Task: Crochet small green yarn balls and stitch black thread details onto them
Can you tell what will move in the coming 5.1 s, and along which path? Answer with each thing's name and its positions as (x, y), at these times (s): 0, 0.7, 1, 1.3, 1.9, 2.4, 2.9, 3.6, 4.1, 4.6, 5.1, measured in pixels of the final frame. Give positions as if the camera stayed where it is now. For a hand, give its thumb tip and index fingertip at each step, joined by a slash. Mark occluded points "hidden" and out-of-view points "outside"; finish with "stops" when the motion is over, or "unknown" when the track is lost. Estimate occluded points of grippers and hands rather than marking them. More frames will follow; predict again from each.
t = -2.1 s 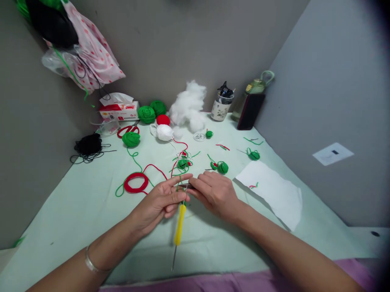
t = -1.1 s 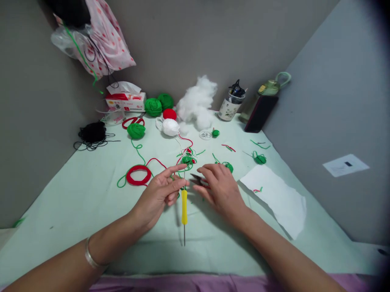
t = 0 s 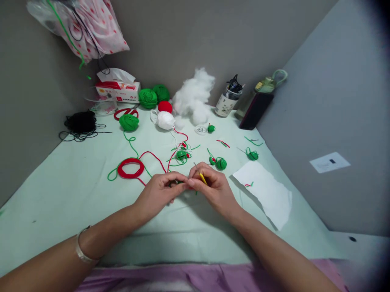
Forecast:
yellow-handled crochet hook: (203, 178) (199, 176) (208, 162) (211, 163) stops
orange thread snips: (190, 185) (190, 185) (190, 185) (187, 179) (190, 174) (186, 178) (187, 168) (204, 180) stops
small green crocheted ring: (181, 182) (179, 188) (174, 179) (177, 175) (176, 178) (180, 183) (180, 183) (210, 146) (201, 144) stops
green yarn strand: (169, 174) (172, 174) (168, 170) (166, 168) (166, 170) (167, 172) (167, 173) (155, 166) (166, 172) (173, 161) (151, 146)
left hand: (189, 185)/(190, 188) (184, 190)/(183, 194) (178, 172)/(177, 175) (177, 171)/(175, 170) (177, 172)/(175, 174) (182, 179)/(179, 180) (183, 177)/(179, 180) (153, 146)/(166, 153) (150, 144)/(177, 152) (167, 162)/(170, 159) (122, 129)/(121, 134)
right hand: (188, 179)/(197, 188) (190, 178)/(195, 189) (196, 176)/(194, 167) (196, 178)/(187, 178) (188, 178)/(186, 177) (187, 180)/(184, 186) (181, 184)/(184, 176) (212, 146)/(212, 143) (165, 190)/(162, 182) (188, 161)/(188, 165) (188, 164)/(186, 166)

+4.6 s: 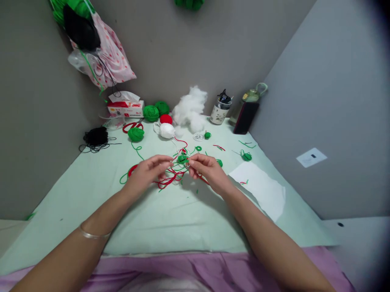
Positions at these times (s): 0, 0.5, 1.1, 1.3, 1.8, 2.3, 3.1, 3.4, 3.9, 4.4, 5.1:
yellow-handled crochet hook: (209, 165) (209, 165) (209, 165) (209, 165) (209, 165) (208, 164) (212, 174) (211, 183) (210, 189) (232, 201) (223, 214)
green yarn strand: (175, 162) (157, 151) (131, 144) (127, 142) (167, 168) (160, 167) (185, 189) (183, 195) (183, 200) (179, 191) (190, 198)
coil of red yarn: (133, 171) (140, 173) (143, 176) (143, 175) (142, 175) (154, 156) (143, 176) stops
left hand: (170, 163)/(173, 162) (134, 139)/(134, 143) (84, 131)/(88, 120) (110, 136)/(113, 129) (176, 180)/(176, 186) (164, 159)/(164, 160) (195, 196)/(192, 202) (190, 202)/(186, 206) (191, 208)/(185, 213) (188, 192)/(186, 195) (193, 198)/(191, 200)
right hand: (187, 161)/(187, 165) (187, 163)/(186, 166) (188, 164)/(185, 165) (200, 154)/(198, 148) (212, 161)/(210, 165) (213, 167)/(207, 166) (208, 180)/(207, 177) (230, 173)/(225, 172) (226, 181)/(216, 175) (213, 192)/(204, 193) (202, 198)/(201, 197)

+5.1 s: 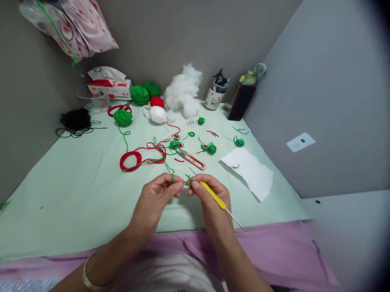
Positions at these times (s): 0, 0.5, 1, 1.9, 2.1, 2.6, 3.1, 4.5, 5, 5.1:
yellow-handled crochet hook: (213, 195) (220, 191) (212, 199) (206, 200) (215, 198) (223, 193) (208, 202) (204, 185) (196, 179) (196, 179)
green yarn strand: (181, 182) (185, 187) (184, 183) (185, 194) (187, 188) (191, 181) (185, 184) (182, 177) (177, 168) (177, 166)
left hand: (184, 182)/(182, 184) (185, 191)/(186, 191) (186, 179)/(186, 179) (190, 195)/(187, 200) (187, 193)/(185, 199) (183, 186)/(182, 194) (186, 186)/(186, 196) (181, 177)/(180, 186) (176, 165)/(174, 176) (176, 164)/(174, 176)
right hand: (192, 181)/(192, 180) (197, 180)/(199, 180) (189, 190)/(188, 189) (187, 188)/(182, 187) (194, 183)/(191, 185) (203, 176)/(200, 180) (186, 194)/(183, 184) (204, 170)/(192, 165) unknown

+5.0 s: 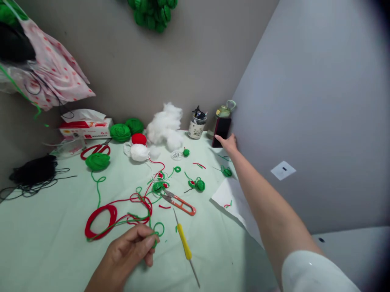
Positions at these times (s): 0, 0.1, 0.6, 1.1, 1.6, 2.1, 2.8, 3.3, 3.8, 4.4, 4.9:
yellow-handled crochet hook: (184, 242) (184, 242) (184, 242) (183, 254) (191, 246) (178, 286) (173, 282) outside outside outside outside
green yarn strand: (158, 231) (158, 228) (155, 231) (143, 258) (133, 276) (155, 276) outside outside outside (143, 283) outside
left hand: (155, 232)/(154, 243) (155, 230)/(154, 243) (152, 232)/(152, 245) (144, 266)/(141, 283) (136, 285)/outside (159, 280)/(162, 280) outside/(146, 289) outside outside (141, 285)/outside outside

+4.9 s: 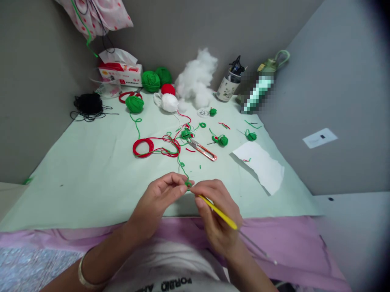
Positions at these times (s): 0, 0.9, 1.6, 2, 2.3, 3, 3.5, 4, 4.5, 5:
yellow-handled crochet hook: (218, 212) (223, 189) (224, 186) (239, 184) (236, 192) (235, 192) (241, 212) (236, 208) (223, 230) (235, 209)
green yarn strand: (188, 184) (190, 187) (194, 188) (206, 181) (200, 178) (197, 179) (198, 179) (196, 179) (189, 176) (192, 182)
left hand: (188, 184)/(185, 190) (189, 184)/(187, 191) (164, 139)/(168, 166) (193, 173)/(205, 175) (205, 183)/(206, 167) (204, 183)/(200, 159) (202, 183)/(199, 160) (206, 189)/(188, 152) (198, 183)/(191, 155) (204, 193)/(194, 157)
right hand: (197, 198)/(189, 191) (207, 188)/(199, 186) (211, 184)/(200, 184) (224, 179)/(214, 178) (218, 185)/(210, 181) (218, 187)/(210, 183) (216, 195)/(206, 190) (210, 194)/(200, 186) (200, 201)/(193, 187) (207, 199)/(198, 189)

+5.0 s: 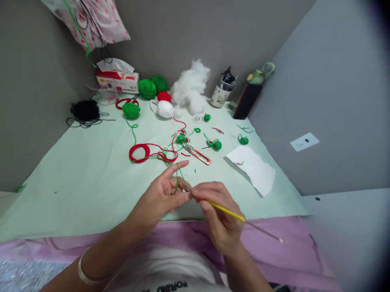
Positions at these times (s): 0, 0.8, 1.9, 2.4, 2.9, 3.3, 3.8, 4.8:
yellow-handled crochet hook: (225, 210) (232, 204) (232, 195) (226, 200) (226, 196) (224, 186) (223, 206) (211, 211)
green yarn strand: (186, 185) (186, 183) (191, 187) (190, 186) (190, 182) (191, 183) (191, 182) (188, 176)
left hand: (197, 195)/(189, 161) (194, 189)/(187, 158) (194, 188)/(190, 163) (195, 187)/(188, 164) (196, 185)/(190, 161) (196, 184)/(195, 165) (195, 181)/(195, 168) (197, 180)/(194, 165)
right hand: (200, 201)/(191, 192) (210, 195)/(202, 191) (214, 190)/(204, 189) (202, 195)/(194, 188) (206, 189)/(198, 183) (212, 182)/(203, 180) (203, 191)/(195, 182) (197, 191)/(189, 181)

